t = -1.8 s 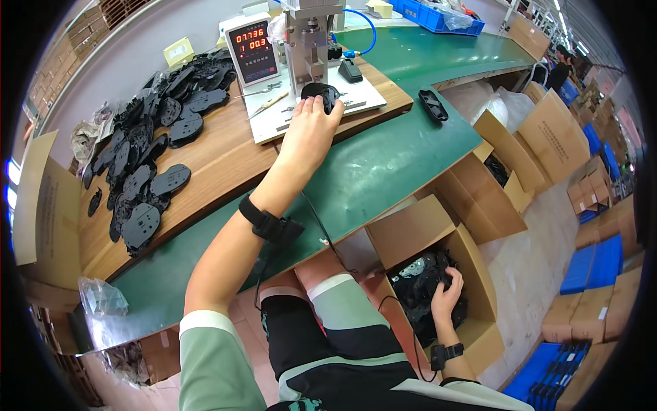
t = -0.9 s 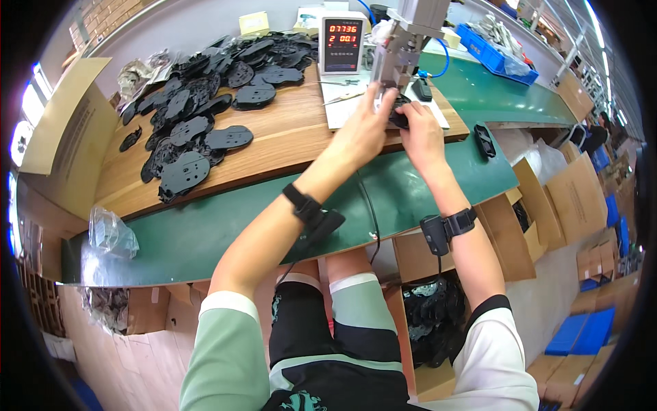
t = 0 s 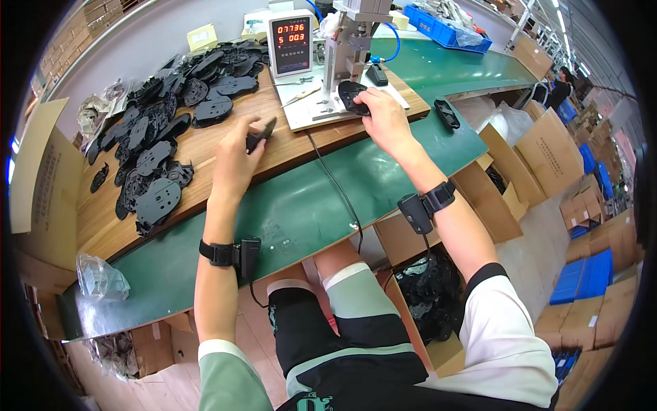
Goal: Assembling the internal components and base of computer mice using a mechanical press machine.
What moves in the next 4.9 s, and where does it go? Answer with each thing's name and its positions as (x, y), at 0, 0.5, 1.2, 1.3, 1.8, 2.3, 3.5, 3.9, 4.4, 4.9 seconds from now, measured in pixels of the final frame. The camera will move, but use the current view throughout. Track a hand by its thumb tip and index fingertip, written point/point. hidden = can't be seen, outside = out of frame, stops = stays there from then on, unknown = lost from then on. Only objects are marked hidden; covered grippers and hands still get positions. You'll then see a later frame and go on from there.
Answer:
black plastic mouse base: (353, 98) (354, 97) (450, 258) (449, 275) hidden hidden hidden hidden hidden hidden
black plastic mouse base: (261, 135) (267, 135) (363, 96) (358, 93) (359, 92) (360, 93) (348, 98) (355, 97) (354, 96) (366, 93)
black plastic mouse base: (212, 110) (212, 110) (212, 110) (212, 110) (212, 110) (212, 110) (205, 136) (213, 127) (213, 126) (232, 116)
left hand: (260, 142)/(257, 115) (263, 143)/(261, 123) (354, 115)/(369, 101) (355, 111)/(369, 98) (355, 109)/(370, 95) (356, 109)/(371, 99) (228, 126)/(198, 122) (218, 125)/(197, 102) (213, 121)/(207, 98) (234, 124)/(231, 107)
right hand: (370, 113)/(360, 102) (367, 111)/(359, 103) (450, 266)/(452, 256) (449, 281)/(451, 272) (432, 296)/(435, 286) (432, 249)/(431, 238) (370, 113)/(363, 101) (372, 113)/(364, 100) (371, 113)/(363, 101) (375, 110)/(373, 98)

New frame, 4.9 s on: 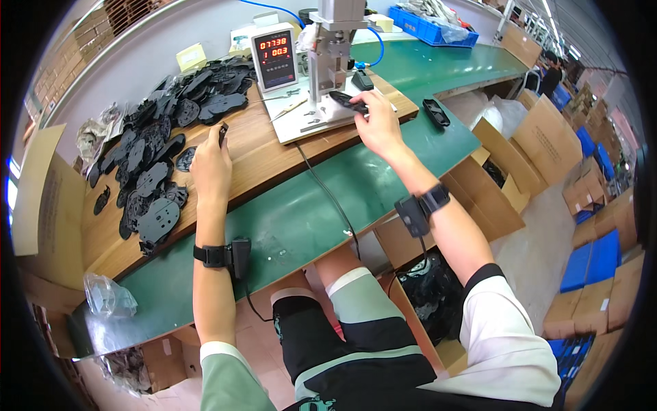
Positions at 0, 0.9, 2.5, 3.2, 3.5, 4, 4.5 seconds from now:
black plastic mouse base: (348, 102) (439, 287) hidden hidden hidden hidden hidden
black plastic mouse base: (222, 136) (351, 100) (331, 105) (337, 104) (362, 102) (445, 268) hidden
black plastic mouse base: (188, 159) (188, 159) (237, 148) (249, 143) (312, 122) (339, 102) (337, 106)
left hand: (224, 143)/(220, 127) (344, 120)/(357, 107) (270, 170)/(252, 148) (252, 160)/(256, 136) (303, 150)/(319, 125) (335, 124)/(349, 107) (329, 126)/(345, 99)
right hand: (360, 117)/(356, 105) (442, 292)/(445, 284) (354, 123)/(345, 111) (354, 118)/(346, 114) (365, 121)/(365, 108) (444, 278)/(449, 267) (399, 215)/(403, 190)

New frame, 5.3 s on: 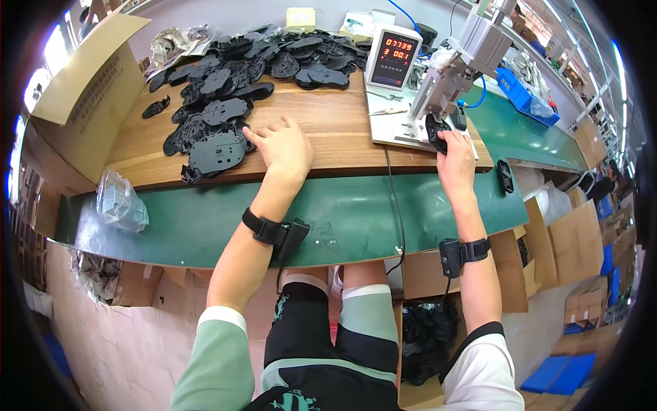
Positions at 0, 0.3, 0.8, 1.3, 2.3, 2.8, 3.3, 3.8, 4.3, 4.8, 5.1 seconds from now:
black plastic mouse base: (437, 133) (437, 131) (435, 130) (470, 161) hidden hidden hidden hidden hidden hidden hidden
black plastic mouse base: (249, 138) (295, 135) (337, 141) (433, 138) (443, 129) (441, 134) (442, 133) (443, 133) (467, 135) (455, 321) (430, 335)
black plastic mouse base: (217, 152) (217, 152) (217, 152) (217, 152) (217, 152) (217, 152) (245, 141) (325, 151) (400, 139) (433, 126) (436, 126)
left hand: (301, 138)/(283, 118) (340, 153)/(338, 132) (340, 169)/(349, 153) (395, 153)/(423, 139) (420, 144)/(444, 124) (341, 133)/(339, 91) (240, 145)/(216, 124) (312, 159)/(323, 141) (384, 158)/(410, 144) (427, 147)/(444, 133) (430, 147)/(445, 133)
right hand: (443, 151)/(442, 135) (443, 152)/(443, 135) (442, 151)/(439, 136) (468, 180)/(473, 163) (452, 232)/(466, 209) (446, 149)/(444, 137) (445, 147)/(444, 136) (444, 146)/(439, 138) (459, 146)/(463, 138) (449, 326)/(457, 319) (425, 339)/(434, 331)

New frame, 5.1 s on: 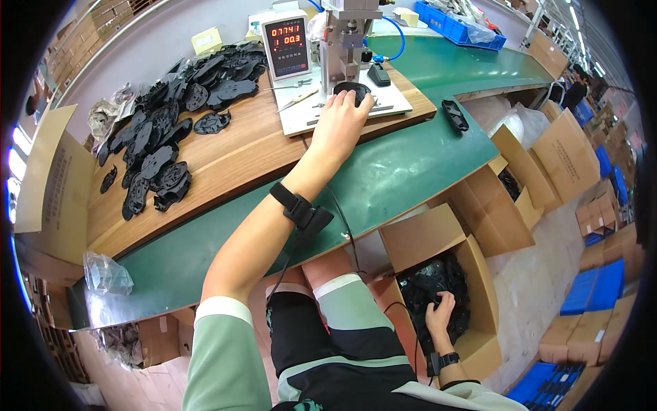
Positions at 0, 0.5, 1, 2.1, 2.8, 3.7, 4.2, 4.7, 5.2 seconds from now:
black plastic mouse base: (351, 94) (349, 97) (349, 100) (353, 99) (352, 98) (430, 292) hidden hidden hidden
black plastic mouse base: (211, 123) (211, 123) (211, 123) (270, 148) (259, 129) (351, 95) (359, 93) (348, 101) (351, 101)
black plastic mouse base: (171, 177) (171, 177) (171, 177) (171, 177) (171, 177) (171, 177) (171, 177) (163, 182) (241, 157)
left hand: (352, 117)/(364, 97) (343, 120)/(364, 84) (266, 116)/(251, 87) (273, 167)/(270, 144) (261, 154)/(262, 132) (348, 119)/(364, 100) (352, 118)/(377, 77) (208, 161)/(188, 147) (252, 164)/(252, 150)
right hand: (433, 305)/(439, 295) (395, 181)/(398, 149) (362, 118)/(353, 102) (369, 115)/(358, 102) (368, 112)/(357, 101) (431, 298)/(435, 286) (382, 146)/(381, 109) (371, 116)/(362, 101) (375, 116)/(364, 101)

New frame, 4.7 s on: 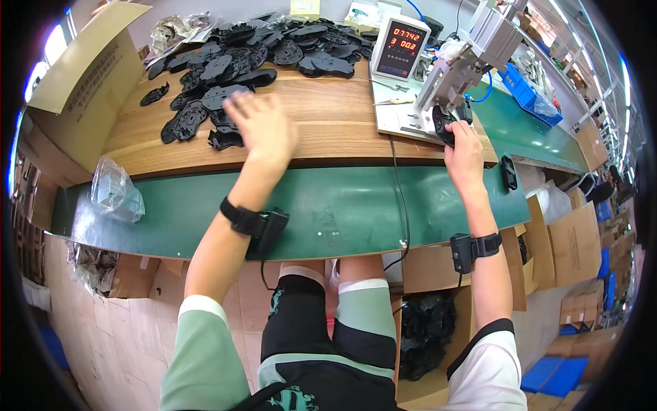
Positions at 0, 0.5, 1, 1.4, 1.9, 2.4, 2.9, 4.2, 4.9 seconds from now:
black plastic mouse base: (443, 125) (445, 126) (444, 124) (483, 167) (439, 322) hidden hidden hidden hidden
black plastic mouse base: (232, 119) (336, 131) (348, 139) (415, 131) (454, 122) (451, 121) (449, 119) (444, 125) (446, 124)
black plastic mouse base: hidden (248, 133) (248, 133) (248, 133) (248, 133) (248, 133) (248, 133) (269, 129) (348, 132)
left hand: (285, 120)/(271, 98) (334, 142)/(340, 129) (330, 156)/(356, 133) (391, 152)/(418, 137) (440, 142)/(456, 132) (437, 142)/(454, 130) (438, 139)/(461, 121) (258, 99)/(265, 85) (346, 152)/(351, 128)
right hand: (451, 146)/(450, 129) (454, 147)/(452, 131) (451, 145)/(447, 130) (478, 179)/(482, 162) (434, 332)/(440, 320) (422, 330)/(434, 317) (449, 169)/(461, 138) (447, 143)/(446, 127) (448, 140)/(445, 128)

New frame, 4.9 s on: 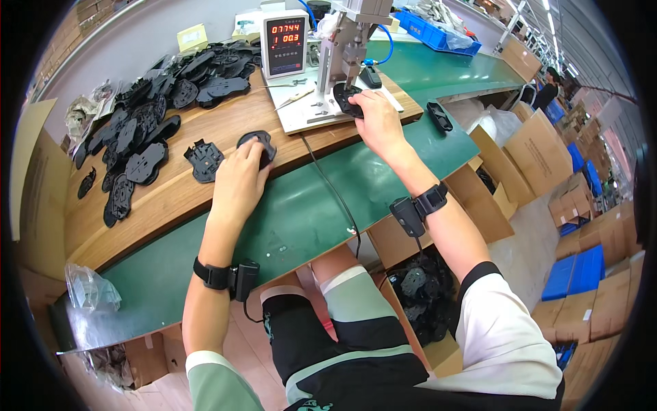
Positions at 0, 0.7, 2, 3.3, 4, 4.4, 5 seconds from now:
black plastic mouse base: (349, 100) (437, 228) hidden hidden hidden hidden hidden
black plastic mouse base: (257, 148) (351, 95) (349, 100) (351, 101) (351, 101) (348, 100) (436, 246)
black plastic mouse base: (204, 161) (204, 161) (204, 161) (252, 150) (253, 155) (256, 153) (268, 148)
left hand: (266, 166)/(261, 141) (346, 117)/(363, 102) (304, 128)/(317, 96) (256, 166)/(265, 145) (252, 164)/(246, 145) stops
right hand: (362, 112)/(353, 102) (438, 240)/(441, 226) (351, 116)/(346, 103) (362, 117)/(354, 104) (363, 117)/(354, 102) (360, 116)/(352, 104) (436, 252)/(440, 240)

